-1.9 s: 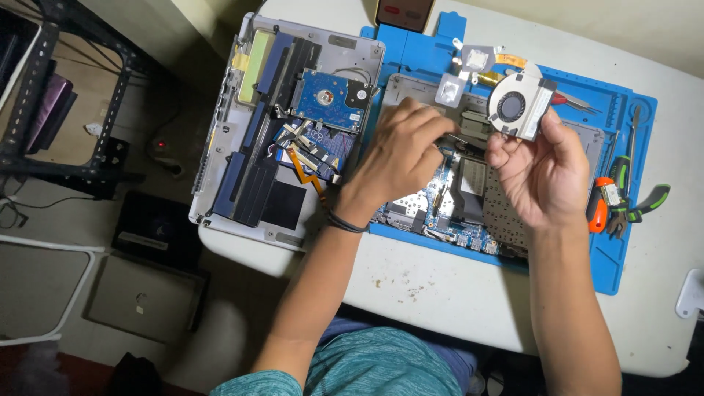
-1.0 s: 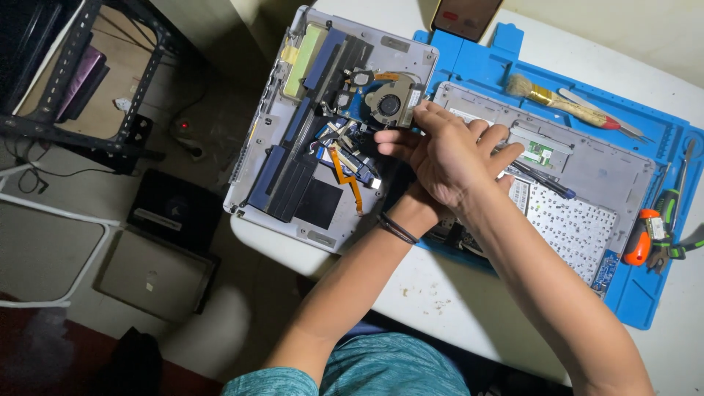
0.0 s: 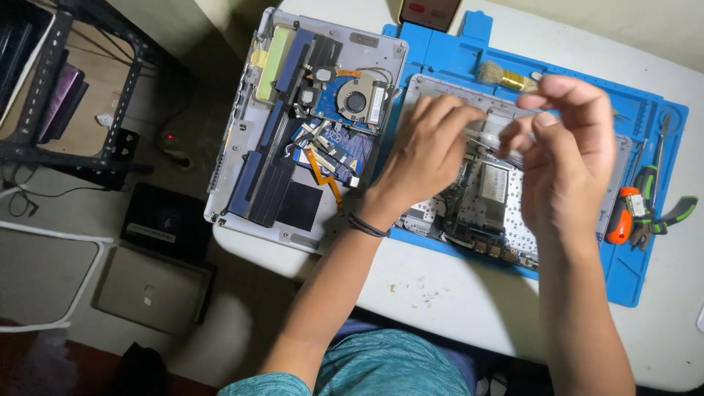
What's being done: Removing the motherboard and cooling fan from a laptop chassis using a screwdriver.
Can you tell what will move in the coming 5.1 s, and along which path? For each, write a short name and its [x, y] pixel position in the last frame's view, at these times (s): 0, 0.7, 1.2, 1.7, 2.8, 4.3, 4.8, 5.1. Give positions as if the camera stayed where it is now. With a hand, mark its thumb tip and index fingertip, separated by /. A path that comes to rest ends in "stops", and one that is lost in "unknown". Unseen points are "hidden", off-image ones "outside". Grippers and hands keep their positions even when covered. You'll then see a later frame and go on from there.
left hand: [457, 129]/[480, 121] [397, 93]/[462, 87] [383, 92]/[459, 90] [395, 98]/[463, 93] [384, 97]/[455, 91] [388, 96]/[457, 94] [384, 97]/[457, 95] [381, 95]/[454, 93]
right hand: [538, 116]/[547, 90] [514, 160]/[503, 156] [454, 203]/[473, 154] [449, 206]/[475, 151] [448, 198]/[481, 153] [443, 192]/[432, 191] [496, 175]/[485, 167] [453, 192]/[443, 189]

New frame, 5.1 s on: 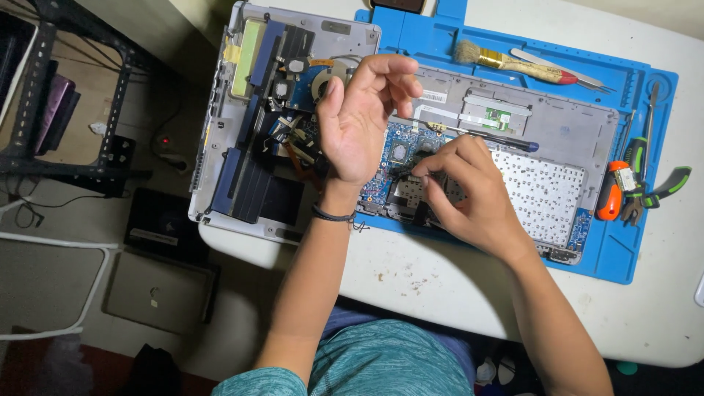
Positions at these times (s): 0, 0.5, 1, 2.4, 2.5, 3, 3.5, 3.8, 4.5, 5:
blue laptop motherboard: [409, 163] [409, 163] [409, 163] [409, 163] [409, 163] [409, 163] [409, 163] [409, 163] [424, 164] [424, 162]
left hand: [335, 80]/[412, 73] [404, 90]/[427, 78] [410, 119]/[427, 118] [457, 138]/[467, 121] [487, 171]/[492, 151] [479, 236]/[493, 221] [442, 151]/[476, 147] [422, 130]/[452, 130] [409, 110]/[436, 105] [395, 100]/[426, 89]
right hand: [427, 177]/[416, 174] [458, 150]/[450, 149] [462, 162]/[459, 142] [518, 238]/[521, 234] [516, 237]/[523, 243] [517, 237]/[535, 244] [490, 246]/[497, 209] [477, 242]/[484, 213] [468, 238]/[476, 213] [474, 236]/[485, 217]

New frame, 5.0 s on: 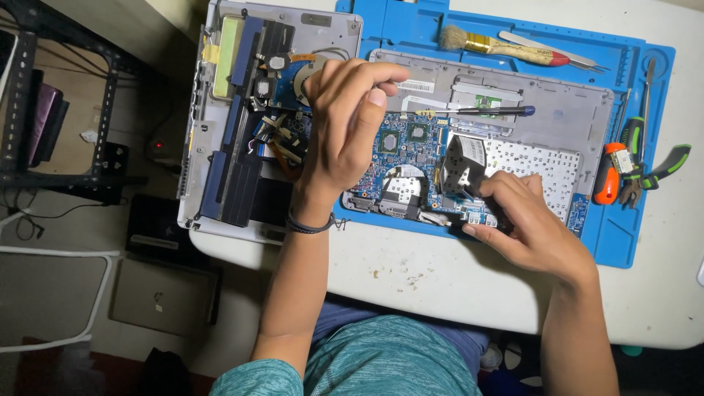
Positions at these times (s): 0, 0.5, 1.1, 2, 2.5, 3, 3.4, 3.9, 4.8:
left hand: [374, 95]/[408, 81] [369, 94]/[403, 81] [393, 107]/[417, 98] [402, 112]/[422, 110] [404, 111]/[425, 107] [403, 109]/[418, 107] [401, 107]/[414, 94] stops
right hand: [469, 228]/[479, 208] [471, 228]/[482, 205] [470, 228]/[479, 202] [470, 229]/[480, 203] [462, 235]/[473, 204] [476, 162]/[485, 167] [410, 127]/[416, 120] [412, 119]/[419, 117] [417, 113]/[413, 113]

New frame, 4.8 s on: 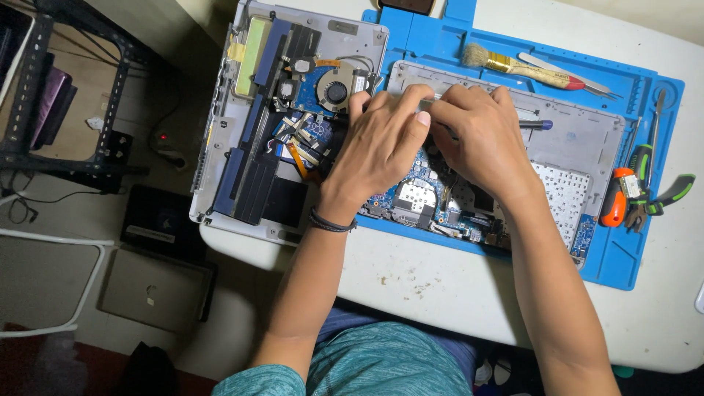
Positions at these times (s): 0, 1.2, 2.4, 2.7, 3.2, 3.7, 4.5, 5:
blue laptop motherboard: [426, 173] [426, 173] [426, 173] [426, 173] [434, 173] [435, 174] [435, 178] [445, 177]
left hand: [429, 117]/[439, 103] [429, 117]/[439, 102] [427, 117]/[437, 111] [429, 115]/[438, 113] [423, 107]/[437, 110] [420, 124]/[438, 117] [416, 124]/[438, 126] [424, 114]/[442, 114]
right hand: [436, 125]/[433, 124] [429, 135]/[436, 135] [458, 129]/[454, 125] [455, 189]/[462, 197] [464, 173]/[473, 140] [468, 171]/[477, 134] [473, 180]/[484, 154] [487, 155]/[481, 159]

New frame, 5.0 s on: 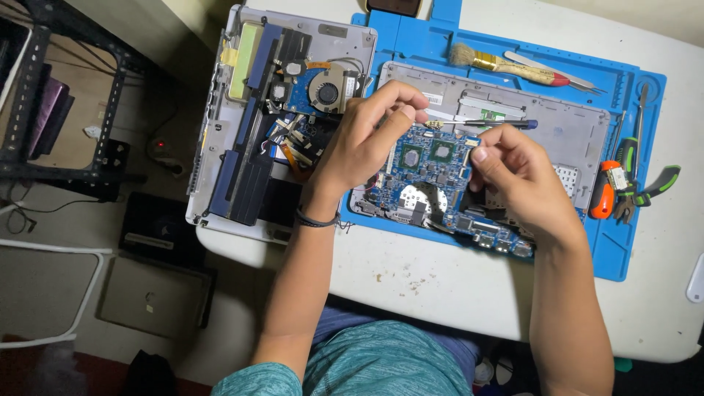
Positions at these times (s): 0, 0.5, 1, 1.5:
blue laptop motherboard: [436, 174] [528, 128] [503, 103] [499, 101]
left hand: [410, 111]/[428, 111] [403, 141]/[425, 107] [447, 160]/[465, 147] [468, 196]/[484, 155]
right hand: [475, 151]/[470, 155] [585, 118]/[582, 125] [563, 104]/[559, 113] [558, 110]/[554, 119]

